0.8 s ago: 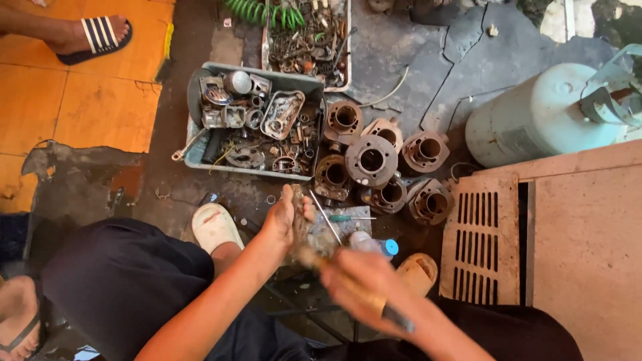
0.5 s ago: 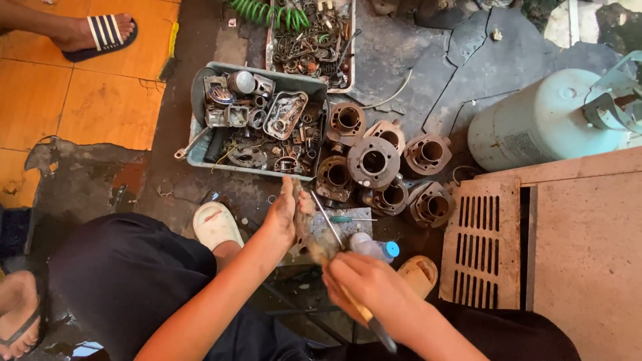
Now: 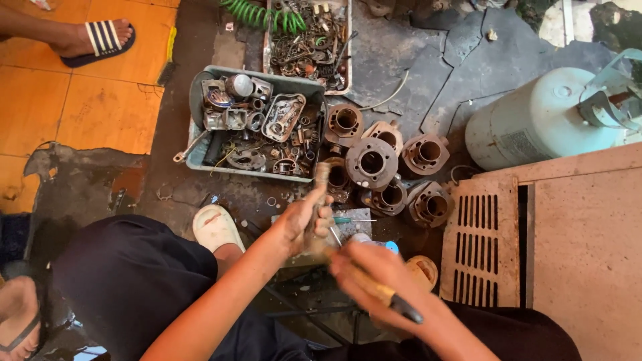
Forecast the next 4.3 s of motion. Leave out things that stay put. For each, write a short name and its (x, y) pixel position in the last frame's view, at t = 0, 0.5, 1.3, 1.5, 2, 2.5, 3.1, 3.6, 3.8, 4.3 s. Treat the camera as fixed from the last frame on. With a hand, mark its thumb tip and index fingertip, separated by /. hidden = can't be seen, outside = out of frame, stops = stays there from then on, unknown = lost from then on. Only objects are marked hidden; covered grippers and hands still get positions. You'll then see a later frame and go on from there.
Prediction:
wooden-handled paintbrush with black tip: (369, 285) (373, 266) (300, 227) (305, 217) (315, 206) (320, 205) (342, 198) (381, 193) (429, 187) (427, 223)
slender metal engine part: (318, 203) (336, 206) (285, 120) (284, 108) (282, 113) stops
cast metal engine bracket: (286, 166) (286, 166) (286, 166) (286, 166) (286, 166) (286, 162) (269, 136) (281, 103) (292, 101) (291, 121)
left hand: (319, 180)/(330, 200) (340, 198)/(341, 199) (285, 135)/(280, 132) (280, 123)/(275, 118) (282, 133)/(280, 131) (285, 165)/(283, 165) (270, 141)/(268, 134) (289, 112)/(284, 104) (289, 103)/(293, 88) (289, 122)/(280, 88)
right hand: (334, 267)/(344, 273) (348, 255)/(345, 252) (291, 220)/(292, 224) (291, 210)/(296, 217) (302, 197)/(306, 203) (310, 196)/(309, 199) (330, 187)/(329, 188) (367, 174)/(365, 175) (403, 166)/(402, 169) (399, 203)/(397, 199)

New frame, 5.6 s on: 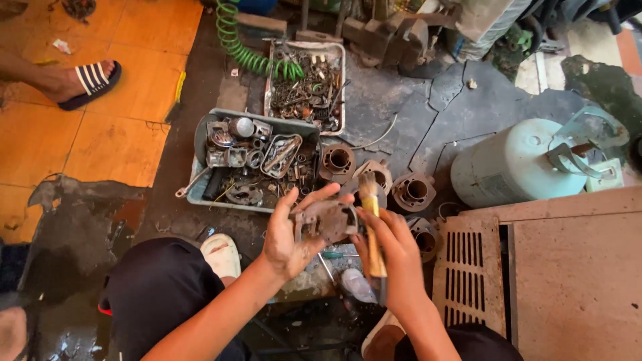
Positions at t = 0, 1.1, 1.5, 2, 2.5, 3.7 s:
wooden-handled paintbrush with black tip: (374, 239) (383, 281) (373, 289) (357, 282) (366, 272) (390, 277)
left hand: (296, 189)/(338, 188) (334, 212)/(337, 202) (329, 208)/(328, 197) (325, 206)/(324, 197) (328, 206)/(327, 197) (314, 195)/(316, 199)
right hand: (358, 236)/(363, 210) (363, 266)/(357, 267) (355, 270)/(345, 276) (344, 263)/(339, 267) (354, 257)/(349, 261) (369, 258)/(357, 253)

